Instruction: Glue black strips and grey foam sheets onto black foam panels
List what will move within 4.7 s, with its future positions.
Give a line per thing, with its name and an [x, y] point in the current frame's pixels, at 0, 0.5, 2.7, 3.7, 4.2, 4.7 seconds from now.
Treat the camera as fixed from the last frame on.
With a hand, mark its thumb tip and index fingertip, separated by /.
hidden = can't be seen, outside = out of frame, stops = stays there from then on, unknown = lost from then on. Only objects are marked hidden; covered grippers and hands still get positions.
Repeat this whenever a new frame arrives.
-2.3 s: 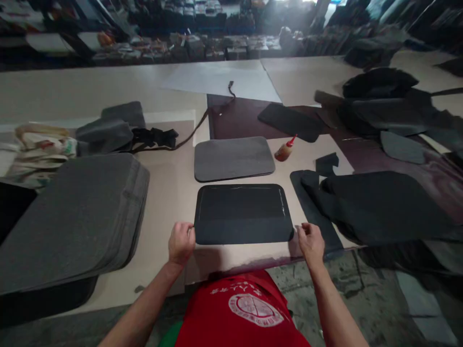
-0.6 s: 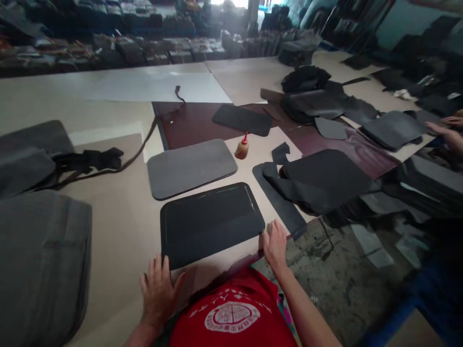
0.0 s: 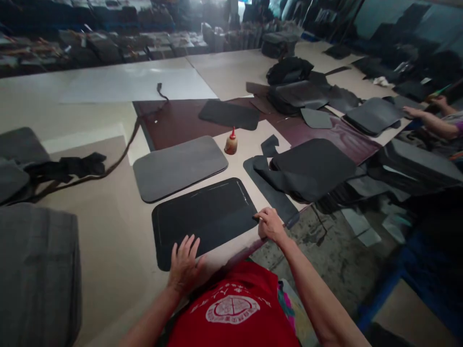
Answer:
glue bottle with red nozzle: [231, 144] [231, 144] [231, 144] [232, 144] [216, 193] [200, 243]
left hand: [204, 256]/[198, 240] [203, 255]/[200, 240] [163, 274]/[159, 257] [165, 278]/[163, 256] stops
right hand: [264, 221]/[255, 220] [263, 224]/[253, 220] [259, 195]/[262, 188] [226, 148]/[233, 144] [219, 200]/[220, 187] [209, 245]/[213, 232]

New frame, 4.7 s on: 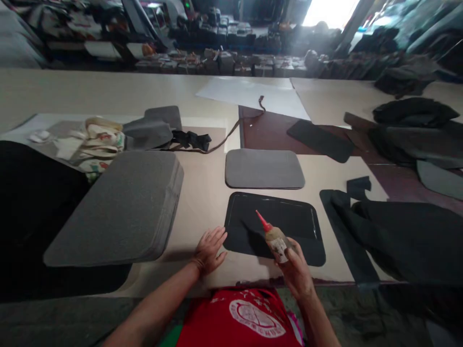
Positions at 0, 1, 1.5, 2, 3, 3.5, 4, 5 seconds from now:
glue bottle with red nozzle: [276, 243] [245, 264] [246, 264] [259, 267] [349, 289] [329, 282] [257, 266] [326, 261]
right hand: [288, 250]/[287, 240] [249, 268]/[252, 260] [250, 267]/[251, 259] [262, 270]/[263, 262] [344, 287]/[352, 285] [329, 285]/[339, 283] [259, 270]/[261, 262] [334, 268]/[323, 261]

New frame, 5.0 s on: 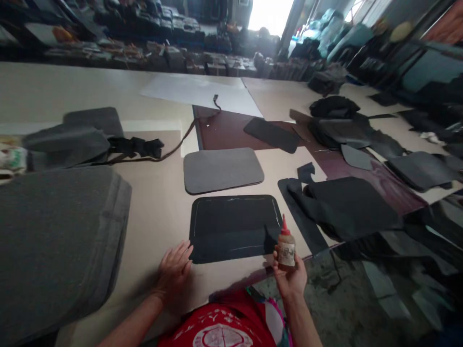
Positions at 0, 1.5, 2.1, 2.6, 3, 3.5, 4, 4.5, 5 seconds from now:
glue bottle with red nozzle: [286, 249] [268, 172] stops
grey foam sheet: [47, 236] [47, 236] [47, 236] [47, 236] [29, 254] [24, 254] [14, 254] stops
left hand: [189, 261]/[194, 248] [188, 267]/[186, 250] [80, 303]/[73, 303] [68, 302]/[70, 304] [45, 301]/[47, 308] [14, 306]/[28, 307] [21, 305]/[31, 307] [19, 305]/[29, 307] [35, 313]/[25, 307]
right hand: [294, 252]/[285, 247] [257, 215]/[259, 215] [166, 297]/[174, 297] [173, 295]/[178, 294] [169, 292]/[177, 291] [57, 310]/[74, 300] [27, 310]/[45, 308] [19, 309]/[43, 309] [32, 304]/[53, 303]

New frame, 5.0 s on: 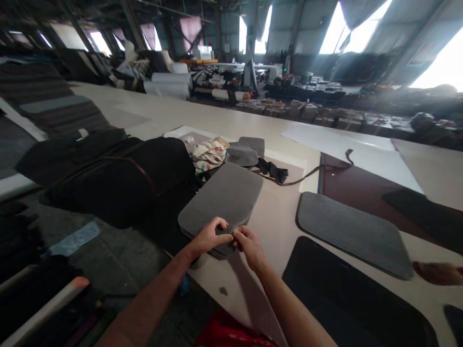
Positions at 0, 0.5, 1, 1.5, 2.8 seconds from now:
grey foam sheet: [222, 198] [222, 198] [221, 195] [203, 176] [236, 217]
left hand: [230, 235]/[225, 228] [230, 235]/[228, 231] [210, 211]/[208, 212] [169, 190]/[167, 191] [256, 239]/[250, 235]
right hand: [233, 230]/[233, 237] [235, 232]/[234, 237] [238, 236]/[237, 241] [251, 226]/[252, 225] [266, 273]/[261, 256]

